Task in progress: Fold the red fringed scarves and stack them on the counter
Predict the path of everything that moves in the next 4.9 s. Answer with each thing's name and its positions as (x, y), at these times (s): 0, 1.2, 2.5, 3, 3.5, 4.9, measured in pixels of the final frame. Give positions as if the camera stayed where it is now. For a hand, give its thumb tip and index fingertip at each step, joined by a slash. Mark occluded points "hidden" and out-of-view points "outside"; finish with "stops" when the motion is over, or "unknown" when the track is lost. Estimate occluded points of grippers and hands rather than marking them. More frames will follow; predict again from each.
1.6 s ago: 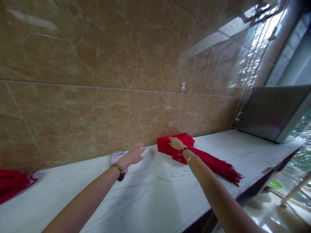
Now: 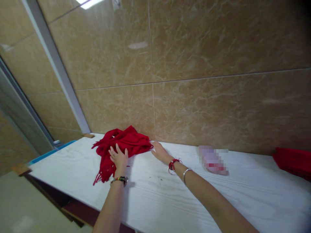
red fringed scarf: (121, 146) (239, 178) (226, 171) (228, 173) (227, 177) (243, 187)
left hand: (125, 149)/(116, 144) (187, 169)/(189, 161) (205, 163)/(206, 163) (207, 164)/(209, 165) (216, 170)/(219, 171) (232, 178)/(233, 177)

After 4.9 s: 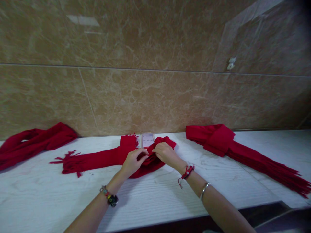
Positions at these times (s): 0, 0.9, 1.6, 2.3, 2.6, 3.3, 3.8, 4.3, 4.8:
red fringed scarf: (143, 161) (145, 162) (146, 155) (141, 158) (140, 159) (143, 155) (127, 157) (125, 157) (134, 157)
left hand: (147, 156)/(148, 155) (141, 152)/(142, 151) (115, 138)/(115, 137) (130, 148)/(130, 140) (131, 147)/(133, 146) (108, 140)/(108, 139) (148, 156)/(151, 154) (149, 152)/(150, 153) (133, 141)/(131, 144)
right hand: (156, 152)/(152, 153) (154, 149)/(152, 146) (186, 139)/(180, 133) (160, 148)/(157, 141) (160, 148)/(158, 139) (185, 135)/(181, 134) (159, 149)/(153, 149) (159, 147)/(158, 148) (180, 139)/(176, 135)

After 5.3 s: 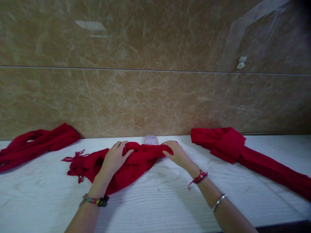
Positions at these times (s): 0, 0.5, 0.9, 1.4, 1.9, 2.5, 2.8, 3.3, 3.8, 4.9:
red fringed scarf: (129, 164) (121, 163) (129, 164) (134, 157) (138, 159) (139, 163) (142, 165) (136, 162) (132, 162) (140, 162)
left hand: (128, 147)/(127, 143) (144, 157)/(146, 155) (129, 145)/(132, 145) (121, 142)/(122, 144) (110, 143)/(109, 137) (135, 155)/(137, 153) (145, 159)/(146, 146) (131, 146)/(133, 147) (104, 141)/(104, 139) (131, 146)/(133, 147)
right hand: (167, 150)/(164, 145) (162, 149)/(156, 146) (158, 156)/(156, 149) (191, 140)/(187, 133) (179, 142)/(177, 140) (169, 155)/(168, 149) (163, 153)/(163, 153) (173, 150)/(171, 151) (189, 139)/(188, 140) (184, 145)/(181, 144)

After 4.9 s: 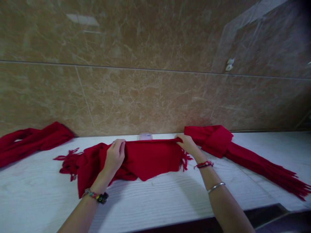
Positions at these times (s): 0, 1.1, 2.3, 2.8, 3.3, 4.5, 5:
red fringed scarf: (134, 159) (116, 160) (124, 162) (133, 162) (135, 160) (146, 161) (144, 170)
left hand: (125, 144)/(127, 144) (143, 160)/(145, 160) (134, 150)/(136, 151) (137, 151)/(138, 153) (132, 153)/(132, 149) (128, 150)/(126, 149) (140, 158)/(139, 158)
right hand: (176, 142)/(174, 141) (149, 161)/(143, 153) (151, 149)/(151, 151) (154, 150)/(152, 139) (161, 143)/(161, 145) (190, 131)/(188, 128) (146, 163)/(142, 155)

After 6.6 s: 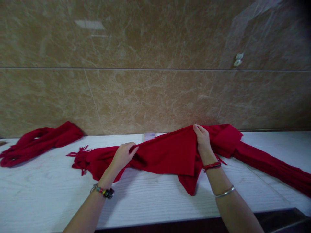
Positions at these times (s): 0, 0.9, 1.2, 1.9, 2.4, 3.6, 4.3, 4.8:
red fringed scarf: (160, 155) (156, 158) (158, 157) (157, 161) (157, 161) (159, 159) (168, 155) (168, 158)
left hand: (138, 147)/(137, 149) (137, 150)/(137, 149) (138, 150)/(137, 149) (139, 150)/(139, 150) (130, 143)/(134, 143) (129, 149)/(132, 146) (126, 142)/(130, 142) (139, 157)/(144, 156)
right hand: (193, 126)/(190, 130) (176, 133)/(176, 134) (187, 130)/(188, 126) (170, 138)/(170, 141) (177, 138)/(176, 134) (170, 138)/(168, 137) (158, 157)/(151, 147) (159, 159)/(153, 152)

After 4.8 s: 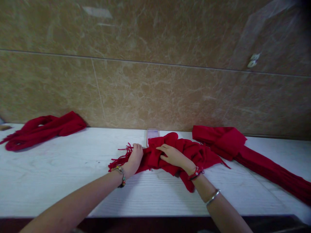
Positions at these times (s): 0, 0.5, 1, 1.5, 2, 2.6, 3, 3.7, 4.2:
red fringed scarf: (170, 155) (168, 157) (169, 153) (167, 156) (159, 156) (152, 147) (152, 153) (149, 154) (135, 160)
right hand: (161, 156)/(155, 149) (158, 150)/(153, 146) (145, 152)/(145, 153) (147, 147)/(147, 148) (142, 134)/(141, 135) (169, 140)/(168, 141) (142, 155)/(140, 147) (139, 160)/(139, 163) (143, 173)/(147, 176)

